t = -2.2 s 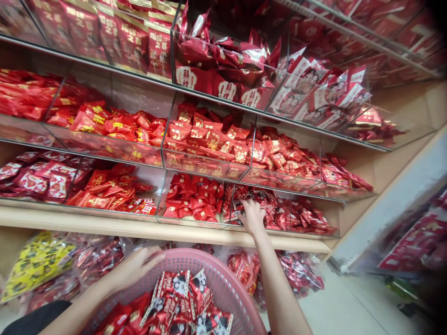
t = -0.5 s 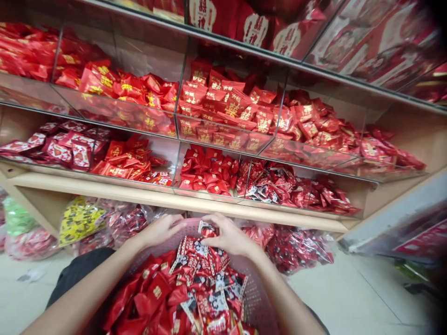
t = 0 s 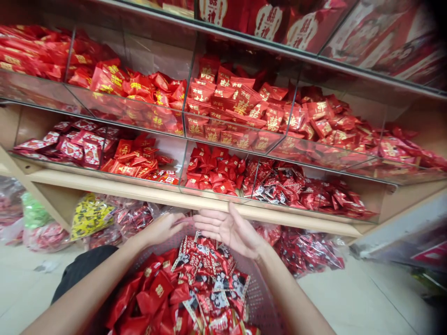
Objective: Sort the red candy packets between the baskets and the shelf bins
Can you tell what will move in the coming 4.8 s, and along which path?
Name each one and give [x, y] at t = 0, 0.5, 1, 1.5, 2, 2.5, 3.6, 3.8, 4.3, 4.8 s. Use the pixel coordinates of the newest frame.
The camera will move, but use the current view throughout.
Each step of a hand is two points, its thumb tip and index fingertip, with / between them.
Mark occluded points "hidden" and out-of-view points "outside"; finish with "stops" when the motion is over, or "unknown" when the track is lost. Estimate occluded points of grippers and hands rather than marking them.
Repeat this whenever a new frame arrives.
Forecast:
pink plastic basket: [190, 287] [192, 282] [197, 275] [195, 282] [196, 289] [192, 290] [194, 281] stops
red candy packet with cartoon couple: hidden hidden hidden hidden [288, 189] [220, 262] hidden hidden hidden hidden
right hand: [230, 204]/[200, 213] [233, 207]/[219, 208] [275, 190]/[277, 184] [272, 185]/[271, 181] [284, 190]/[292, 178] [225, 244]/[218, 239] [225, 234]/[224, 236] [262, 196]/[261, 202] [256, 188]/[263, 193] [279, 182]/[276, 189]

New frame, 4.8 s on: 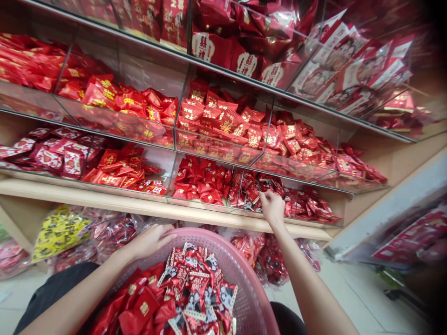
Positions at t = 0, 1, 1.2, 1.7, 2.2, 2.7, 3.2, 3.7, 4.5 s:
pink plastic basket: [180, 292] [178, 300] [179, 297] [183, 290] [184, 288] [184, 290] [182, 300] [178, 302] [178, 302]
red candy packet with cartoon couple: hidden hidden hidden hidden hidden [269, 202] [218, 236] [195, 242] [198, 246]
left hand: [176, 235]/[178, 235] [175, 236]/[177, 235] [176, 236]/[177, 236] [177, 235]/[178, 235] [178, 235]/[178, 235] [177, 235]/[177, 236] [179, 233]/[181, 229] [189, 257]/[188, 260] [189, 245]/[186, 252]
right hand: [261, 192]/[259, 198] [214, 284]/[204, 286] [213, 291]/[209, 285] [265, 201]/[264, 205] [263, 201]/[264, 208] [272, 196]/[271, 206] [235, 230]/[231, 236] [210, 240]/[204, 247] [214, 244]/[211, 254]

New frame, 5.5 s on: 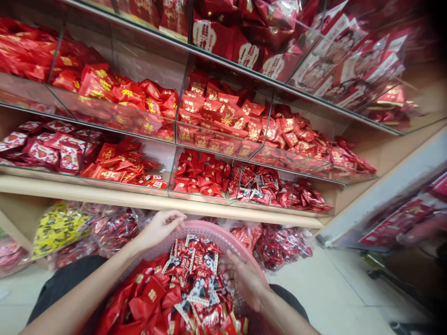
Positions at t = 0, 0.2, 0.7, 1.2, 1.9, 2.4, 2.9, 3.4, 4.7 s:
pink plastic basket: [183, 286] [186, 285] [186, 286] [185, 290] [177, 296] stops
red candy packet with cartoon couple: hidden hidden hidden [281, 195] [206, 253] [197, 246] [200, 248] [197, 249] [221, 272]
left hand: [184, 221]/[186, 223] [178, 216]/[179, 219] [176, 221]/[173, 232] [178, 222]/[173, 233] [199, 258]/[203, 248] [199, 251]/[196, 254] [198, 259]/[189, 261] [197, 261]/[193, 262] [194, 241]/[200, 239]
right hand: [226, 249]/[223, 263] [237, 238]/[236, 255] [271, 200]/[272, 205] [280, 194]/[278, 200] [216, 253]/[215, 259] [212, 246]/[209, 247] [212, 246]/[209, 256] [208, 249]/[204, 256] [231, 259]/[231, 268]

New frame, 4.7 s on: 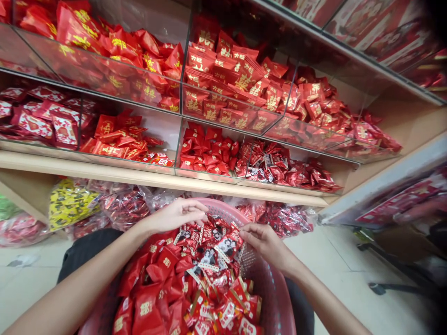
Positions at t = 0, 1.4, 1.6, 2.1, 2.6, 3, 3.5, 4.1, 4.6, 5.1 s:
pink plastic basket: [192, 274] [198, 262] [197, 260] [195, 253] [194, 255] [193, 255] [194, 255] [193, 262] [193, 268] [193, 270]
red candy packet with cartoon couple: hidden hidden hidden hidden hidden hidden hidden [234, 212] [234, 247] [234, 250]
left hand: [204, 216]/[209, 215] [192, 196]/[192, 201] [186, 196]/[184, 200] [186, 207]/[185, 205] stops
right hand: [240, 233]/[240, 241] [249, 222]/[244, 222] [275, 188]/[271, 188] [276, 178]/[282, 175] [286, 178]/[287, 178] [283, 178]/[287, 178] unknown

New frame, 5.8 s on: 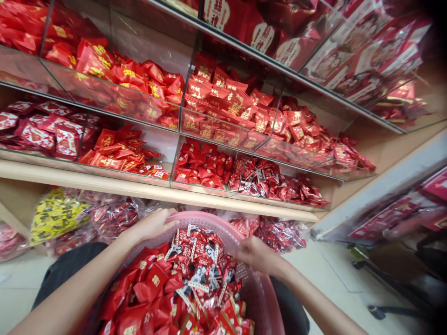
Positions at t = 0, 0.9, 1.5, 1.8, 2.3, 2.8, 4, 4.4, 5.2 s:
small red candy packet: hidden hidden [270, 197] [222, 238] hidden hidden hidden hidden hidden
red candy packet with cartoon couple: hidden hidden hidden hidden hidden hidden [271, 199] [241, 226] [223, 234]

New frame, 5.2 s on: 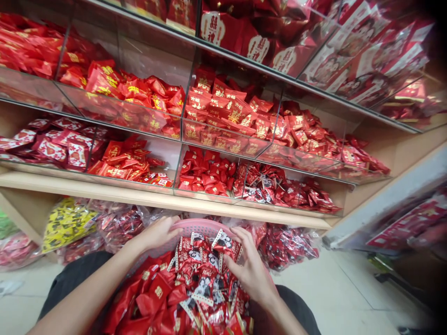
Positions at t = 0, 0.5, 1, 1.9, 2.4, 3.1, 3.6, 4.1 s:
pink plastic basket: [187, 285] [185, 283] [185, 280] [188, 276] [188, 291] [190, 296] [191, 299] [186, 300]
red candy packet with cartoon couple: [226, 245] [210, 234] [201, 240] hidden hidden hidden hidden hidden
red candy packet with cartoon couple: hidden hidden hidden hidden hidden [269, 186] [234, 266] [224, 266]
right hand: [230, 255]/[231, 231] [213, 241]/[211, 216] [204, 245]/[196, 232] [248, 191]/[257, 192] unknown

